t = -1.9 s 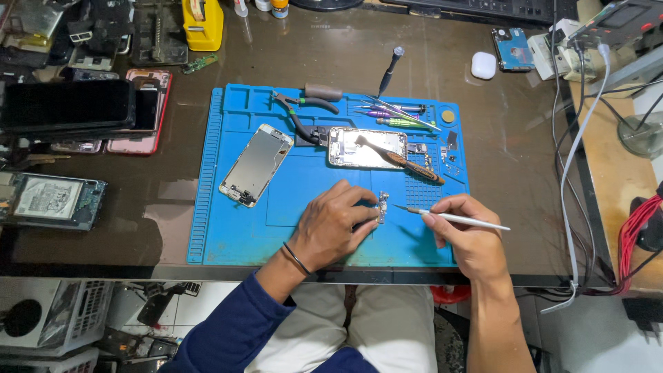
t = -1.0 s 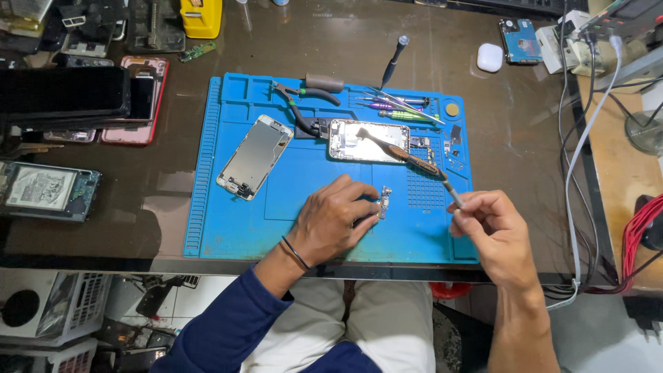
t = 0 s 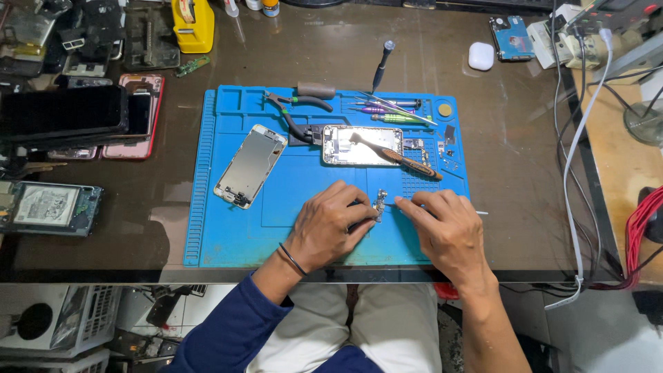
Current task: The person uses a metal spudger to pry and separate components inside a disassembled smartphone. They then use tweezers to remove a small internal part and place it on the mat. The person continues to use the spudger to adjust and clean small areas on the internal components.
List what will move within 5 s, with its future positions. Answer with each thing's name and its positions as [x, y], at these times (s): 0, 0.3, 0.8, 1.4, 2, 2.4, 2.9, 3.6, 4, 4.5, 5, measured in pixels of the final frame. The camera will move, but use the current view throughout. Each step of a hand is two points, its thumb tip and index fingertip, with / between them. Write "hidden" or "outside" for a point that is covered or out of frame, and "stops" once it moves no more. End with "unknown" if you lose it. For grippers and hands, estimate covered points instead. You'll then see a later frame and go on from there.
left hand: [372, 220]/[370, 218] [370, 219]/[369, 219] [371, 220]/[370, 220] [371, 221]/[370, 222] [371, 221]/[371, 222] [371, 223]/[369, 224] [370, 222]/[369, 224] [371, 223]/[374, 221] [375, 221]/[381, 207] stops

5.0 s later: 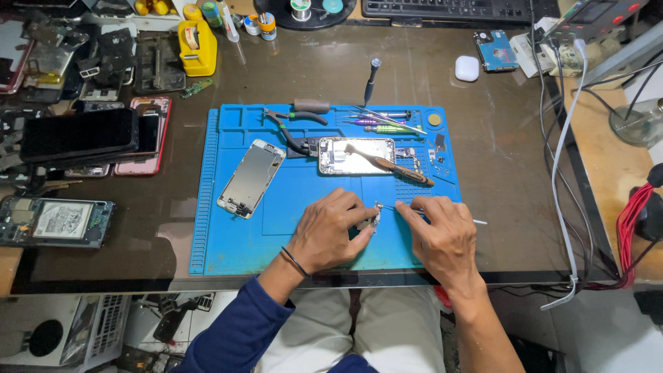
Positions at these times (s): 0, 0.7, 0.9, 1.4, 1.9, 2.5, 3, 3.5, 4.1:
left hand: [371, 229]/[376, 215] [371, 229]/[377, 216] [371, 230]/[376, 216] [371, 230]/[377, 216] [365, 214]/[372, 202] [370, 234]/[369, 218] [368, 235]/[368, 219] [367, 236]/[367, 217] [369, 229]/[370, 215]
right hand: [420, 211]/[400, 208] [418, 211]/[398, 207] [418, 211]/[400, 208] [420, 212]/[399, 209] [422, 212]/[401, 207] [410, 219]/[395, 217] [409, 219]/[394, 219] [411, 220]/[394, 220] [413, 224]/[395, 223]

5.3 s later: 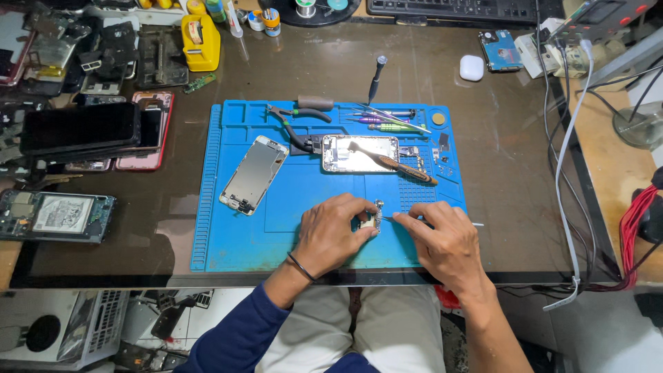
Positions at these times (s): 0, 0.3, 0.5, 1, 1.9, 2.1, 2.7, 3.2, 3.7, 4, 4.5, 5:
slim silver metal spudger: [432, 220] [432, 219] [433, 220] [431, 219] [449, 221] [449, 221] [446, 222] [449, 221] [437, 223] [430, 224] stops
left hand: [372, 232]/[375, 213] [371, 233]/[374, 211] [370, 233]/[375, 211] [372, 234]/[376, 209] [376, 220]/[378, 220] [367, 215]/[373, 213] [359, 223]/[367, 215] [367, 228]/[372, 219] [368, 241]/[369, 233] stops
right hand: [415, 220]/[398, 219] [416, 221]/[399, 219] [416, 220]/[398, 219] [413, 219]/[398, 220] [428, 213]/[416, 211] [428, 213]/[416, 210] [423, 213]/[414, 209] [424, 213]/[418, 206] [417, 219]/[405, 217] [413, 222]/[391, 220] stops

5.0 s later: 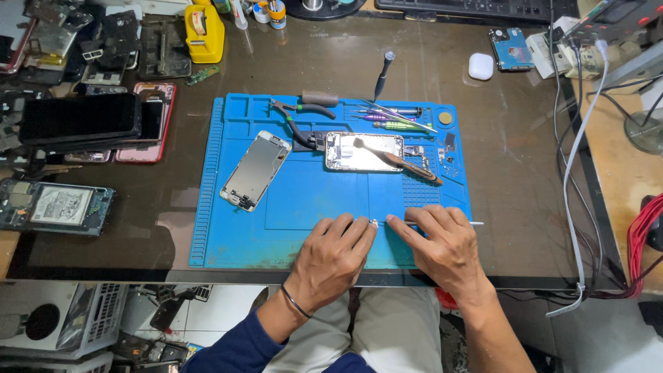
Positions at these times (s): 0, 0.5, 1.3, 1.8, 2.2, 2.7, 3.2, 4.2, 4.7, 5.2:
left hand: [366, 241]/[373, 228] [366, 241]/[373, 228] [365, 241]/[372, 228] [365, 241]/[372, 228] [365, 242]/[372, 227] [365, 241]/[372, 228] [365, 242]/[373, 228] [366, 235]/[371, 225] [365, 237]/[372, 226] [359, 238]/[355, 221]
right hand: [412, 220]/[389, 221] [415, 222]/[388, 221] [416, 219]/[391, 220] [413, 219]/[390, 221] [412, 219]/[389, 218] [411, 218]/[390, 219] [412, 219]/[390, 219] [413, 217]/[389, 218] [416, 219]/[389, 219] [413, 209]/[408, 201]

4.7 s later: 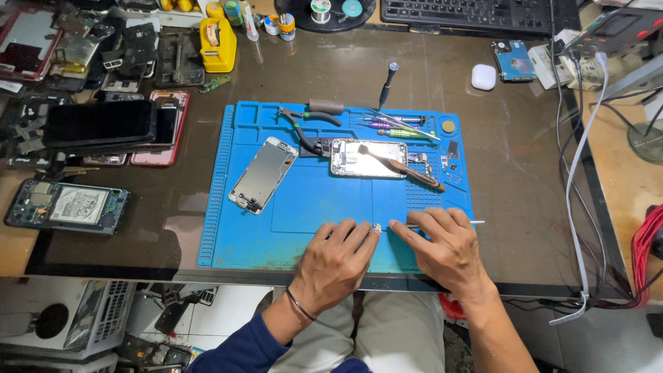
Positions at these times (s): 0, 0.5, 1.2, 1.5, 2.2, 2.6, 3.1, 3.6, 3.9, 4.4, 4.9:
slim silver metal spudger: [432, 225] [441, 219] [440, 251] [471, 245] [429, 269] [422, 268] [427, 263] stops
small phone circuit part with metal connectors: [375, 228] [365, 234] [373, 224] [366, 216] [362, 214] [360, 221] [360, 223] stops
left hand: [369, 240]/[375, 230] [363, 242]/[359, 225] [374, 222]/[378, 219] [374, 218]/[376, 203] [380, 216]/[378, 204] [378, 225]/[380, 217] [377, 226]/[377, 221] stops
right hand: [418, 224]/[392, 224] [416, 215]/[411, 206] [451, 231]/[444, 206] [453, 232]/[440, 209] [400, 250]/[401, 230] [395, 250]/[392, 236] stops

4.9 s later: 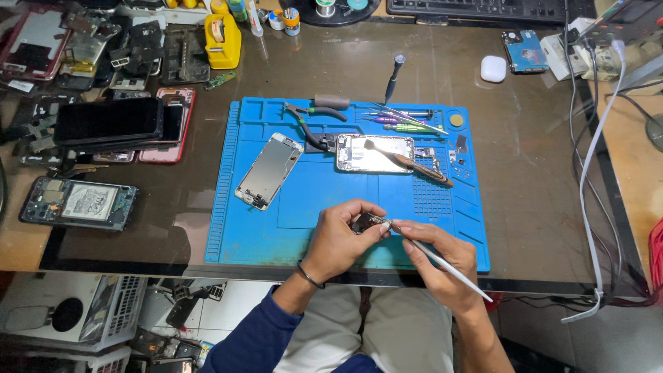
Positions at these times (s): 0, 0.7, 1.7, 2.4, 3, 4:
slim silver metal spudger: [440, 261] [440, 261] [442, 261] [443, 261] [444, 261] [441, 213]
small phone circuit part with metal connectors: [371, 222] [371, 222] [370, 221] [370, 222] [370, 222] [376, 176]
left hand: [386, 226]/[385, 217] [385, 224]/[384, 219] [387, 226]/[385, 220] [387, 227]/[386, 220] [386, 230]/[385, 219] [386, 177]/[389, 169]
right hand: [406, 245]/[402, 233] [405, 245]/[401, 234] [407, 245]/[401, 235] [407, 245]/[401, 233] [407, 249]/[402, 239] [409, 191]/[412, 179]

